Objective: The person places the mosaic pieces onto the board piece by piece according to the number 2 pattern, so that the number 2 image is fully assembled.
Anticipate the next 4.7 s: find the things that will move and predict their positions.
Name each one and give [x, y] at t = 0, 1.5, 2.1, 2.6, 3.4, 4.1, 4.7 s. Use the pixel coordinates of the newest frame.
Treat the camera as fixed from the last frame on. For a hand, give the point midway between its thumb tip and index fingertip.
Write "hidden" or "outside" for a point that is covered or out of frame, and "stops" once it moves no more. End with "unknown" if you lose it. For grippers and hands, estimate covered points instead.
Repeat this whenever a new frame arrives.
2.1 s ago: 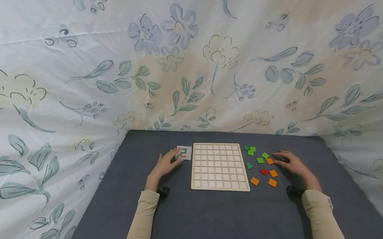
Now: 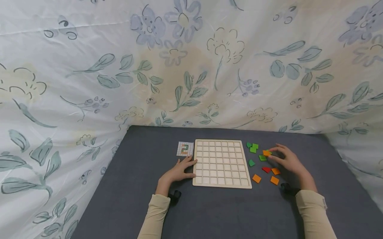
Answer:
orange square tile: [267, 153] [226, 150] [217, 149] [214, 147] stops
right hand: [271, 155] [231, 151] [220, 149] [217, 147] [215, 148] [217, 148] [221, 146]

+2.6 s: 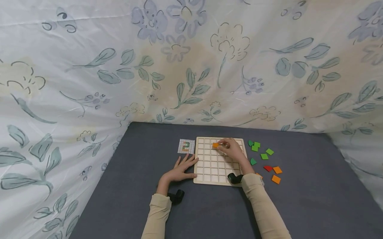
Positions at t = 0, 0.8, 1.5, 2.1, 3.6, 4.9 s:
right hand: [219, 146] [217, 146] [218, 146] [223, 145] [252, 143] [263, 146]

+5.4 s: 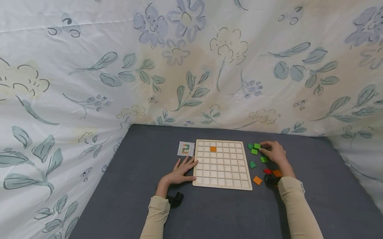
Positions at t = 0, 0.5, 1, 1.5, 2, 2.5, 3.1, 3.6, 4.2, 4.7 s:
light green square tile: [257, 146] [252, 143] [242, 142] [234, 143] [227, 145] [223, 147] [220, 149] stops
right hand: [262, 147] [257, 145] [247, 143] [238, 145] [231, 146] [226, 148] [224, 149] [224, 149] [228, 148] [236, 147]

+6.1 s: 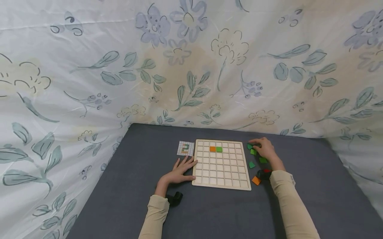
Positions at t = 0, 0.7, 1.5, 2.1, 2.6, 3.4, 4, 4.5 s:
dark green cut-corner tile: [250, 147] [249, 147] [250, 145] [247, 143] [241, 142] [232, 144] [227, 148] [226, 149]
right hand: [254, 144] [252, 146] [253, 146] [250, 145] [244, 145] [234, 147] [230, 151] [230, 151]

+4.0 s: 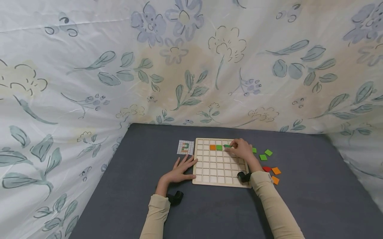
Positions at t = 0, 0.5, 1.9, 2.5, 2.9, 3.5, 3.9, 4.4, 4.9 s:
right hand: [229, 149] [230, 149] [231, 149] [238, 149] [244, 148] [254, 149] [258, 150] [258, 151] [254, 150]

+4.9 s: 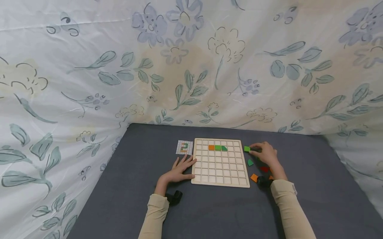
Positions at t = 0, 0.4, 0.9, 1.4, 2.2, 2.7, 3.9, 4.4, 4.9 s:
light green square tile: [247, 149] [240, 148] [233, 149] [228, 151] [225, 153] stops
right hand: [252, 150] [246, 149] [238, 150] [232, 152] [230, 153] [229, 153] [242, 153] [248, 154] [251, 159]

